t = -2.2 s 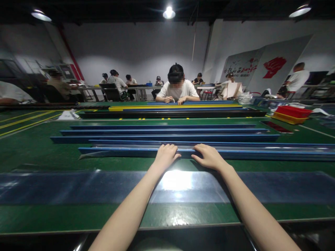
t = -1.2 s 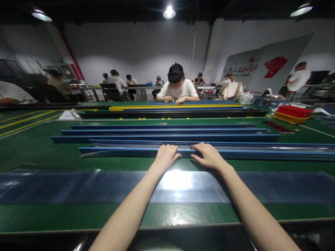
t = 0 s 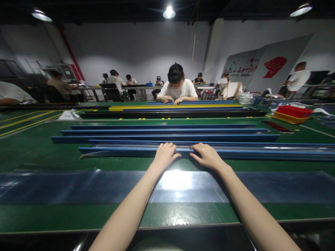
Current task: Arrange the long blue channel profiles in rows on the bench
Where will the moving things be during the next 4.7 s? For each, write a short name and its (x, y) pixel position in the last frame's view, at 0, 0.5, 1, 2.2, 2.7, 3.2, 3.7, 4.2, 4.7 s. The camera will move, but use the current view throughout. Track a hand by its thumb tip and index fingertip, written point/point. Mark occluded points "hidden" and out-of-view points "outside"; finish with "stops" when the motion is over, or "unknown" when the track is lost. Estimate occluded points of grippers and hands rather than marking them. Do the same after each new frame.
right hand: (191, 154)/(190, 151) (191, 154)/(191, 152) (191, 153)/(194, 154) (191, 154)/(191, 151) (191, 154)/(191, 151) (191, 154)/(193, 153) (191, 153)/(193, 153) (191, 154)/(195, 155) (196, 156)/(200, 157)

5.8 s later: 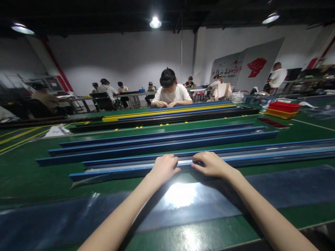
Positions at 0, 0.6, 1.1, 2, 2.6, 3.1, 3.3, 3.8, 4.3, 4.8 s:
long blue channel profile: (220, 158) (209, 158) (205, 161) (206, 160) (204, 162) stops
left hand: (178, 169)/(175, 167) (164, 172)/(159, 170) (153, 171)/(149, 169) (152, 173)/(151, 167) (146, 170)/(143, 168) (138, 165)/(135, 166) (132, 160)/(133, 164) (136, 163)/(132, 167) (140, 171)/(134, 171) (138, 173)/(132, 171)
right hand: (193, 165)/(195, 167) (177, 168)/(181, 169) (168, 169)/(172, 170) stops

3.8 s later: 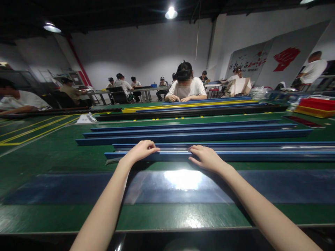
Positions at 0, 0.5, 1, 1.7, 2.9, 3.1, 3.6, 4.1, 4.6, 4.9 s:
left hand: (159, 148)/(155, 152) (163, 156)/(157, 155) (160, 157)/(155, 156) (161, 156)/(156, 155) (161, 155)/(158, 156) (161, 155)/(158, 156) (161, 155)/(158, 156) (160, 155)/(157, 156) (161, 155)/(154, 157) (164, 155)/(158, 156)

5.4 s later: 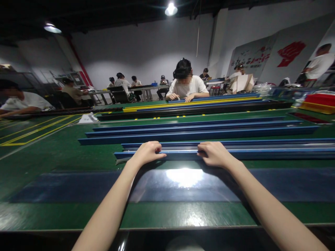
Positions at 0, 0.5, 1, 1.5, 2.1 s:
long blue channel profile: (236, 150) (235, 149) (246, 150) stops
right hand: (199, 153)/(202, 155) (189, 156)/(192, 155) (199, 154)/(203, 156) (195, 156)/(197, 156) (193, 156)/(195, 156)

